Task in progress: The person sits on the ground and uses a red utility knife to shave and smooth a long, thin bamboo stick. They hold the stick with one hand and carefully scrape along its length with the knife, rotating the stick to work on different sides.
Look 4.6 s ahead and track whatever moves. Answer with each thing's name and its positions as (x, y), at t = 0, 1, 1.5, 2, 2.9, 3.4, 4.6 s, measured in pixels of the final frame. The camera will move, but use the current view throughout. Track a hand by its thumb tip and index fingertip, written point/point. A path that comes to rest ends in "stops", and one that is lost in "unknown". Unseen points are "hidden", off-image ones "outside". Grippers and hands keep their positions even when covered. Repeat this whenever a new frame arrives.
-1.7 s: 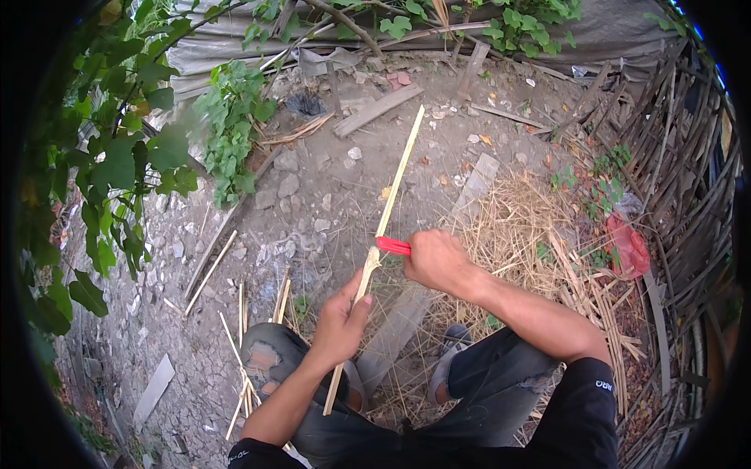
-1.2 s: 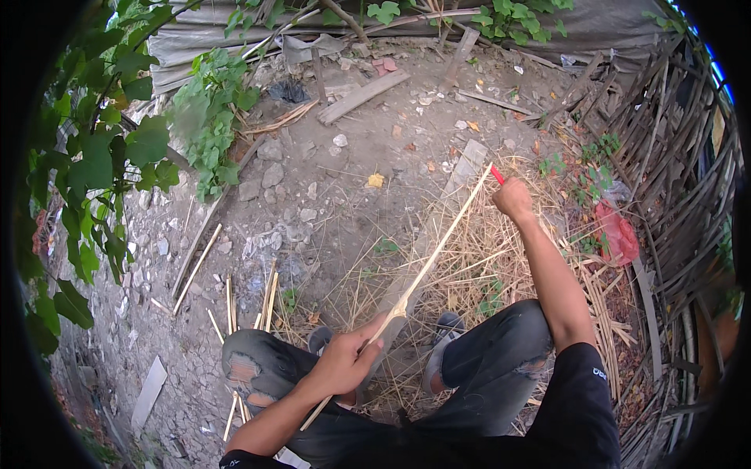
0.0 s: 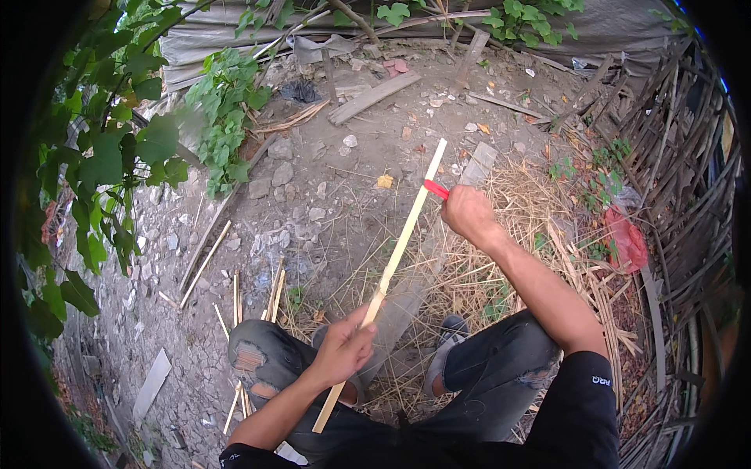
long thin bamboo stick: (385, 284) (403, 280) (365, 273) (367, 291) (362, 275) (361, 283) (388, 315)
red utility knife: (439, 191) (447, 192) (398, 252) (409, 222) (387, 274) (383, 275) (539, 153)
left hand: (374, 328)/(379, 302) (385, 323)/(394, 303) (364, 300)/(361, 274) (365, 315)/(364, 288) (360, 306)/(355, 277) (363, 307)/(356, 279) (359, 350)/(364, 318)
right hand: (451, 205)/(460, 206) (419, 218)/(436, 229) (391, 260)/(417, 268) (405, 224)/(434, 243) (381, 280)/(395, 279) (373, 280)/(412, 290) (526, 146)/(528, 179)

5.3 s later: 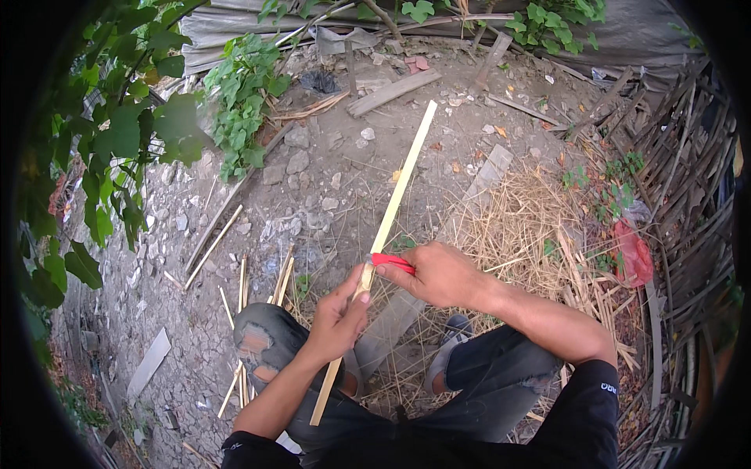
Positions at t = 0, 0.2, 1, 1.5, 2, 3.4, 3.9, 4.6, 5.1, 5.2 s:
long thin bamboo stick: (370, 266) (368, 275) (376, 269) (367, 264) (367, 273) (371, 266) (403, 312) (369, 275) (389, 290) (379, 283)
red utility knife: (394, 263) (401, 244) (493, 173) (397, 266) (394, 255) (393, 272) (528, 167) (396, 269) (514, 174) (505, 176)
left hand: (366, 298)/(362, 264) (363, 305)/(360, 273) (365, 315)/(362, 278) (370, 296)/(361, 265) (370, 300)/(362, 270) (363, 294)/(364, 268) (372, 341)/(386, 315) (352, 296)/(375, 280) (363, 319)/(386, 305) (360, 312)/(379, 293)
right hand: (387, 266)/(421, 276) (392, 250)/(425, 264) (490, 177)/(502, 208) (390, 276)/(416, 280) (387, 263)/(414, 266) (385, 280)/(412, 284) (523, 163)/(529, 197) (388, 278)/(415, 280) (509, 176)/(515, 207) (502, 178)/(510, 207)

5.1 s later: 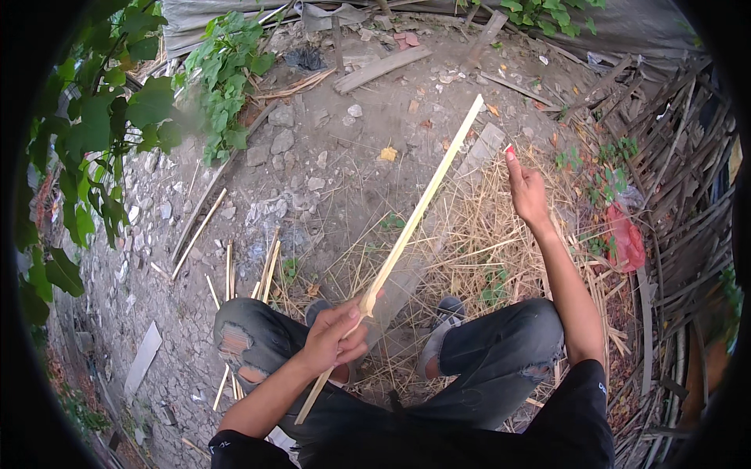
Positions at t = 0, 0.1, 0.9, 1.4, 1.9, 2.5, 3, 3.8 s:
long thin bamboo stick: (381, 278) (370, 270) (364, 257) (404, 294) (362, 257) (389, 292) (368, 274) (388, 304)
red utility knife: (512, 155) (503, 156) (392, 252) (515, 147) (421, 229) (486, 149) (445, 210) (479, 161)
left hand: (354, 310)/(378, 293) (350, 302)/(370, 281) (363, 295)/(358, 263) (386, 339)/(388, 307) (363, 295)/(356, 263) (374, 339)/(376, 308) (352, 304)/(365, 276) (371, 326)/(387, 303)
right hand: (507, 156)/(512, 188) (500, 158)/(507, 189) (383, 265)/(416, 269) (514, 145)/(517, 180) (411, 236)/(437, 248) (488, 153)/(498, 190) (440, 215)/(461, 234) (479, 161)/(489, 194)

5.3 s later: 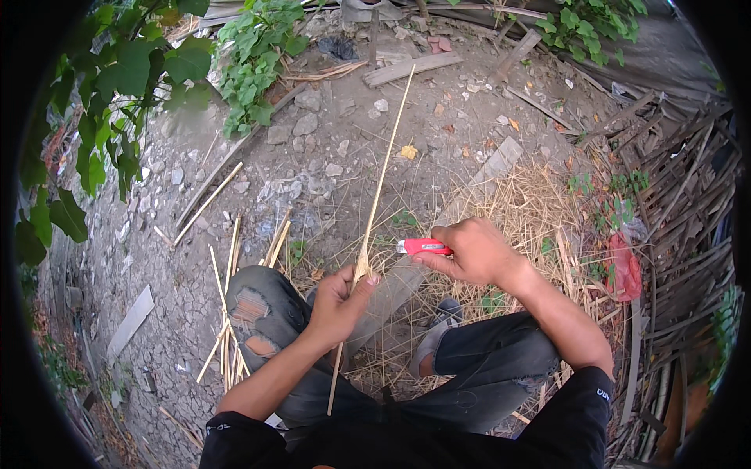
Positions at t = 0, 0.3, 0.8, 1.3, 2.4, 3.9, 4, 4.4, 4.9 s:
long thin bamboo stick: (365, 249) (371, 253) (408, 258) (414, 272) (399, 276) (397, 286) (389, 283) (378, 251) (382, 281)
red utility knife: (425, 246) (459, 201) (440, 213) (485, 171) (481, 185) (577, 163) (582, 163) (428, 252) (485, 158)
left hand: (372, 280)/(378, 280) (374, 278)/(382, 261) (385, 290)/(402, 271) (391, 308)/(407, 292) (385, 296)/(397, 302) (376, 309)/(390, 294) (373, 307)/(386, 291) (371, 275)/(380, 253) (373, 308)/(378, 286)
right hand: (420, 257)/(443, 249) (448, 210)/(471, 229) (414, 232)/(424, 230) (468, 171)/(469, 203) (464, 190)/(469, 211) (570, 159)/(562, 189) (582, 160)/(572, 190) (428, 259)/(449, 266) (483, 159)/(490, 191)

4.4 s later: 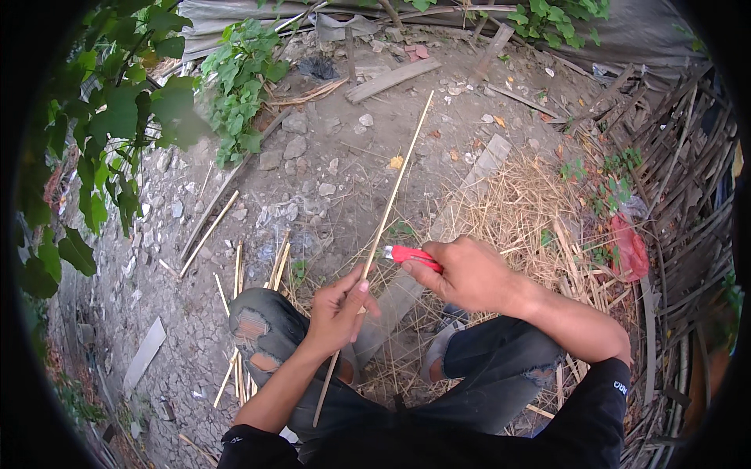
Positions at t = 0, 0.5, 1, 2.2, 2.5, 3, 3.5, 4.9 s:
long thin bamboo stick: (368, 263) (375, 291) (388, 275) (374, 274) (364, 270) (377, 245) stops
red utility knife: (414, 258) (464, 159) (461, 196) (426, 210) (519, 179) (400, 256) (398, 248) (392, 257)
left hand: (364, 286)/(371, 264) (369, 318)/(373, 297) (363, 296)/(390, 296) (369, 303)/(378, 298) (361, 310)/(362, 288) (378, 279)/(376, 258) (367, 283)/(376, 273) (360, 268)/(371, 247)
right hand: (414, 265)/(437, 269) (461, 161)/(474, 191) (439, 201)/(445, 222) (420, 213)/(444, 232) (517, 183)/(524, 210) (397, 267)/(426, 272) (393, 258)/(418, 247) (387, 265)/(410, 275)

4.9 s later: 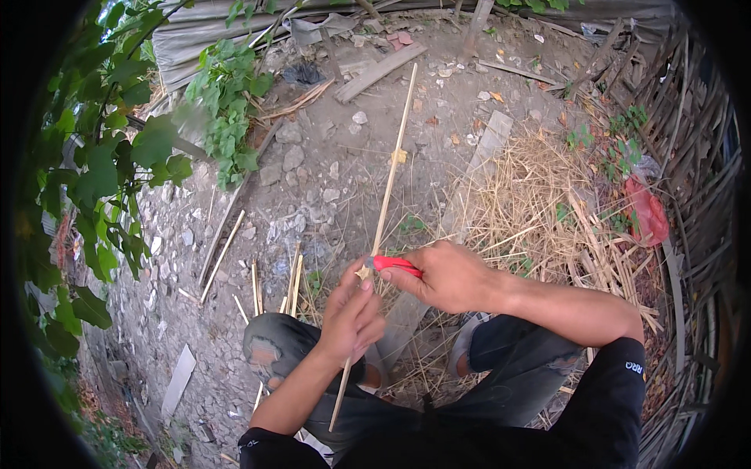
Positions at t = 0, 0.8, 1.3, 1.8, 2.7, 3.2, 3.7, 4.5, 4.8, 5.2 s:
long thin bamboo stick: (374, 252) (419, 309) (357, 245) (366, 252) (368, 266) (371, 256) (371, 259) (348, 257) (376, 257) (338, 257)
red utility knife: (397, 265) (535, 120) (431, 226) (398, 235) (411, 244) (419, 249) (401, 253) (449, 216) (403, 256) (465, 220)
left hand: (365, 281)/(374, 257) (390, 347)/(406, 321) (354, 273)/(356, 241) (363, 276)/(366, 251) (363, 301)/(365, 269) (373, 283)/(371, 253) (370, 284)/(371, 256) (370, 296)/(373, 273) (394, 288)/(402, 290) (364, 290)/(368, 287)
right hand: (390, 276)/(419, 281) (533, 116)/(535, 154) (421, 234)/(449, 248) (392, 247)/(422, 255) (507, 240)/(526, 238) (412, 263)/(432, 259) (395, 264)/(419, 262) (443, 228)/(463, 228) (400, 270)/(417, 258) (455, 233)/(483, 232)

